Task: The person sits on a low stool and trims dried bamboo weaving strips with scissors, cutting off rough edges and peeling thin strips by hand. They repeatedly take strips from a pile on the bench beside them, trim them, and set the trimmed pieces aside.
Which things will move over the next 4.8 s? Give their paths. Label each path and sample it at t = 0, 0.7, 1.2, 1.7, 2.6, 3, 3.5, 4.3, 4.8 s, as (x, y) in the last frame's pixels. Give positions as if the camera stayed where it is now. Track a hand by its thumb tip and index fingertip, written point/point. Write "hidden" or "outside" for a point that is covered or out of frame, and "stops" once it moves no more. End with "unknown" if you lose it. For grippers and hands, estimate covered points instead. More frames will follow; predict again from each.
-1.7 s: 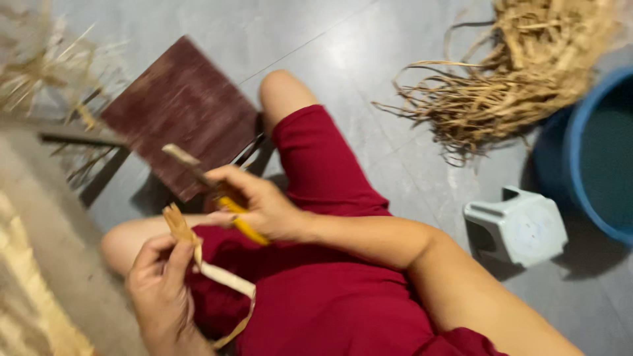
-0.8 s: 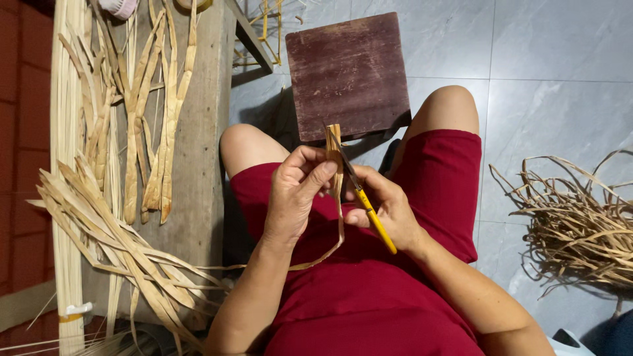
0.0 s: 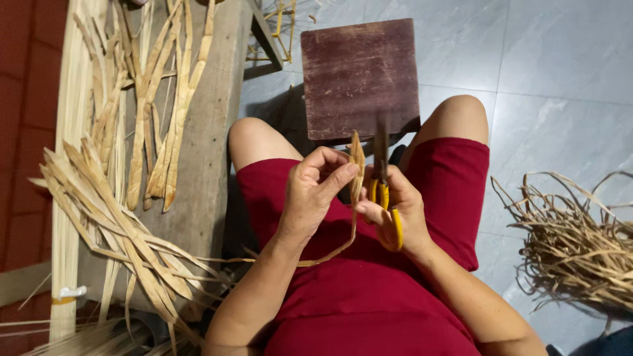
yellow-handled scissors: (383, 190) (386, 140) (378, 151) (378, 158) (419, 200) (396, 184) (392, 176) (381, 178) (386, 156)
thin dried bamboo strip: (353, 222) (83, 177) (48, 220) (98, 238) hidden hidden hidden hidden hidden
long pale dried bamboo strip: (166, 143) (166, 143) (166, 143) (160, 133) (349, 206) (345, 183) (346, 185) (347, 185) (352, 176)
left hand: (354, 166)/(352, 166) (97, 219)/(101, 197) (41, 221)/(1, 223) (167, 201)/(152, 202) (312, 235)/(292, 230) (333, 178)/(316, 164) (344, 189)/(333, 180) (346, 191)/(335, 189) (345, 174)/(336, 173)
right hand: (363, 201)/(367, 175) (375, 142)/(372, 130) (366, 156)/(363, 141) (363, 162)/(361, 151) (360, 218)/(380, 188) (354, 182)/(374, 156) (356, 185)/(368, 158) (349, 191)/(364, 163) (357, 178)/(367, 145)

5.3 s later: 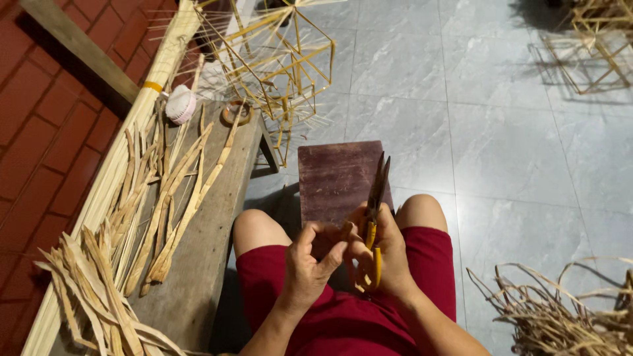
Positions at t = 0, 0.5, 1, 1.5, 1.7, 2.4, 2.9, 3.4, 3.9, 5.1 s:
yellow-handled scissors: (373, 225) (370, 208) (367, 204) (488, 205) (521, 219) (530, 203) (574, 213) (500, 187) (388, 223) (360, 276)
long pale dried bamboo strip: (348, 242) (340, 235) (348, 225) (333, 217) (388, 246) (391, 247) (308, 269) (173, 281) (335, 233) (312, 217)
tan split bamboo strip: hidden hidden hidden hidden hidden hidden hidden (418, 228) (357, 252) (323, 258)
left hand: (340, 241)/(335, 236) (330, 224)/(325, 217) (342, 216)/(336, 212) (156, 248)/(157, 241) (147, 259)/(140, 250) (277, 309)/(287, 314) (102, 351)/(112, 346) (154, 278)/(154, 265) (353, 257)/(345, 247) (317, 253)/(317, 248)
right hand: (350, 239)/(356, 220) (338, 228)/(353, 202) (348, 213)/(356, 191) (470, 199)/(489, 184) (504, 210)/(524, 197) (520, 192)/(541, 181) (551, 193)/(563, 189) (478, 191)/(490, 177) (357, 245)/(364, 214) (340, 299)/(340, 255)

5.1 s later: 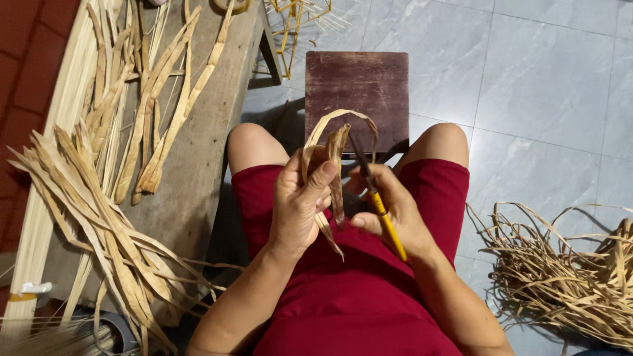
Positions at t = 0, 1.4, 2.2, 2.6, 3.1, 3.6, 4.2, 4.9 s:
yellow-handled scissors: (376, 198) (376, 195) (376, 201) (365, 203) (368, 202) (367, 197) (364, 193) (360, 182)
long pale dried bamboo strip: (326, 121) (319, 143) (326, 144) (326, 148) (329, 146) (322, 152) (319, 161) (319, 170)
tan split bamboo strip: (336, 173) (346, 189) (344, 195) (347, 194) (354, 192) (355, 192) (350, 176) (343, 148)
left hand: (329, 166)/(329, 160) (340, 173)/(342, 168) (338, 171)/(337, 166) (344, 172)/(339, 168) (349, 172)/(343, 171) (348, 177)/(344, 176) (348, 179)/(341, 172) (351, 183)/(341, 173)
right hand: (351, 221)/(354, 172) (351, 209)/(355, 180) (354, 218)/(354, 177) (344, 218)/(348, 185) (354, 222)/(350, 191) (356, 215)/(351, 193) (341, 204)/(345, 179) (343, 190)/(344, 173)

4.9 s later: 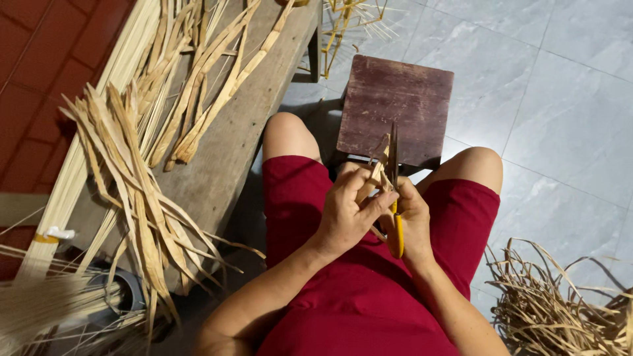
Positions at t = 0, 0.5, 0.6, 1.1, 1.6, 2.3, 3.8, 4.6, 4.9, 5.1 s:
yellow-handled scissors: (395, 196) (445, 179) (460, 171) (512, 173) (488, 167) (416, 189) (379, 223) stops
long pale dried bamboo strip: (378, 178) (396, 203) (385, 207) (85, 250) (52, 139) (97, 196) hidden hidden hidden hidden
tan split bamboo strip: (384, 158) (424, 158) (434, 158) (463, 158) (428, 163) (370, 183) (352, 194) (367, 205) stops
left hand: (391, 195)/(381, 184) (402, 227)/(400, 221) (390, 225)/(389, 221) outside outside (341, 183)/(348, 169) (355, 185)/(351, 187) (371, 199)/(364, 203) (367, 201)/(361, 205) (366, 203)/(359, 209)
right hand: (376, 200)/(380, 184) (419, 185)/(423, 169) (438, 170)/(448, 166) (515, 159)/(524, 158) (484, 156)/(495, 148) (402, 179)/(404, 170) (349, 248)/(368, 194) (364, 238)/(369, 209) stops

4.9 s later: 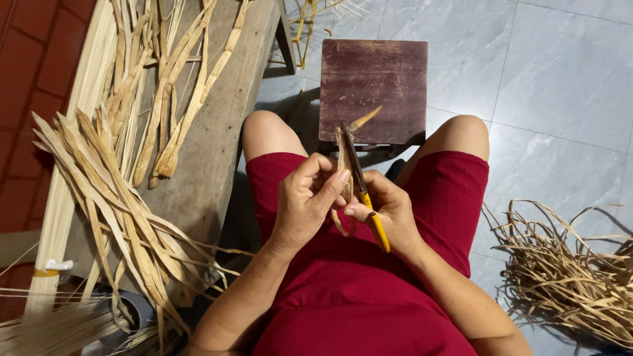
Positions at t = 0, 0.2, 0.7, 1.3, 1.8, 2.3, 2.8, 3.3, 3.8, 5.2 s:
yellow-handled scissors: (364, 194) (366, 196) (364, 190) (363, 195) (358, 200) (363, 201) (377, 190) (382, 177) (393, 162) (377, 172)
tan split bamboo strip: (344, 178) (344, 178) (339, 181) (319, 180) (337, 188) (340, 191) (335, 192) (290, 163) outside (76, 204)
wide dried bamboo strip: (202, 91) (202, 91) (202, 91) (202, 91) (202, 91) (202, 91) (202, 91) (202, 91) (202, 91) (184, 86)
left hand: (345, 173)/(340, 178) (345, 175)/(340, 183) (332, 170)/(345, 161) (321, 162)/(322, 146) (338, 175)/(328, 144) (342, 179)/(332, 152) (334, 171)/(332, 157) (293, 164)/(302, 164) outside (144, 155)/(137, 153)
right hand: (348, 211)/(348, 186) (349, 210)/(350, 186) (357, 203)/(345, 180) (342, 207)/(342, 181) (341, 214)/(341, 184) (348, 213)/(349, 197) (353, 202)/(357, 178) (359, 187)/(362, 171) (372, 169)/(374, 152) (360, 177)/(358, 164)

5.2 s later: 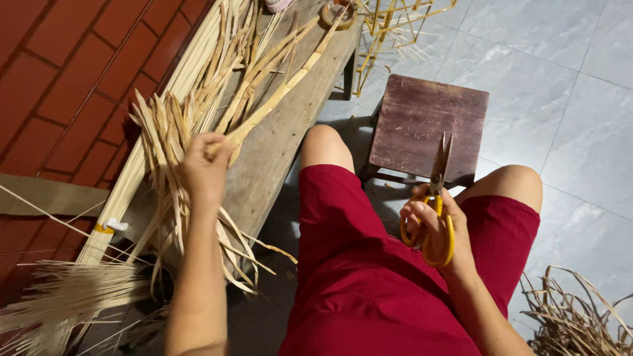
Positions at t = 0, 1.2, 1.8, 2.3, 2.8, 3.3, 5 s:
yellow-handled scissors: (435, 203) (491, 218) (480, 212) (474, 219) (474, 213) (473, 215) outside
wide dried bamboo strip: (277, 95) (433, 218) (422, 224) (425, 213) (425, 219) (418, 208) (564, 224)
left hand: (229, 145)/(225, 142) (442, 227)/(429, 213) (428, 211)/(420, 203) (431, 216)/(423, 211) (432, 221)/(425, 219) (422, 208)/(418, 202) (167, 138)/(162, 119)
right hand: (418, 204)/(417, 192) (442, 225)/(466, 199) (440, 217)/(457, 195) (436, 220)/(457, 198) (438, 217)/(457, 197) (426, 219)/(451, 196) outside

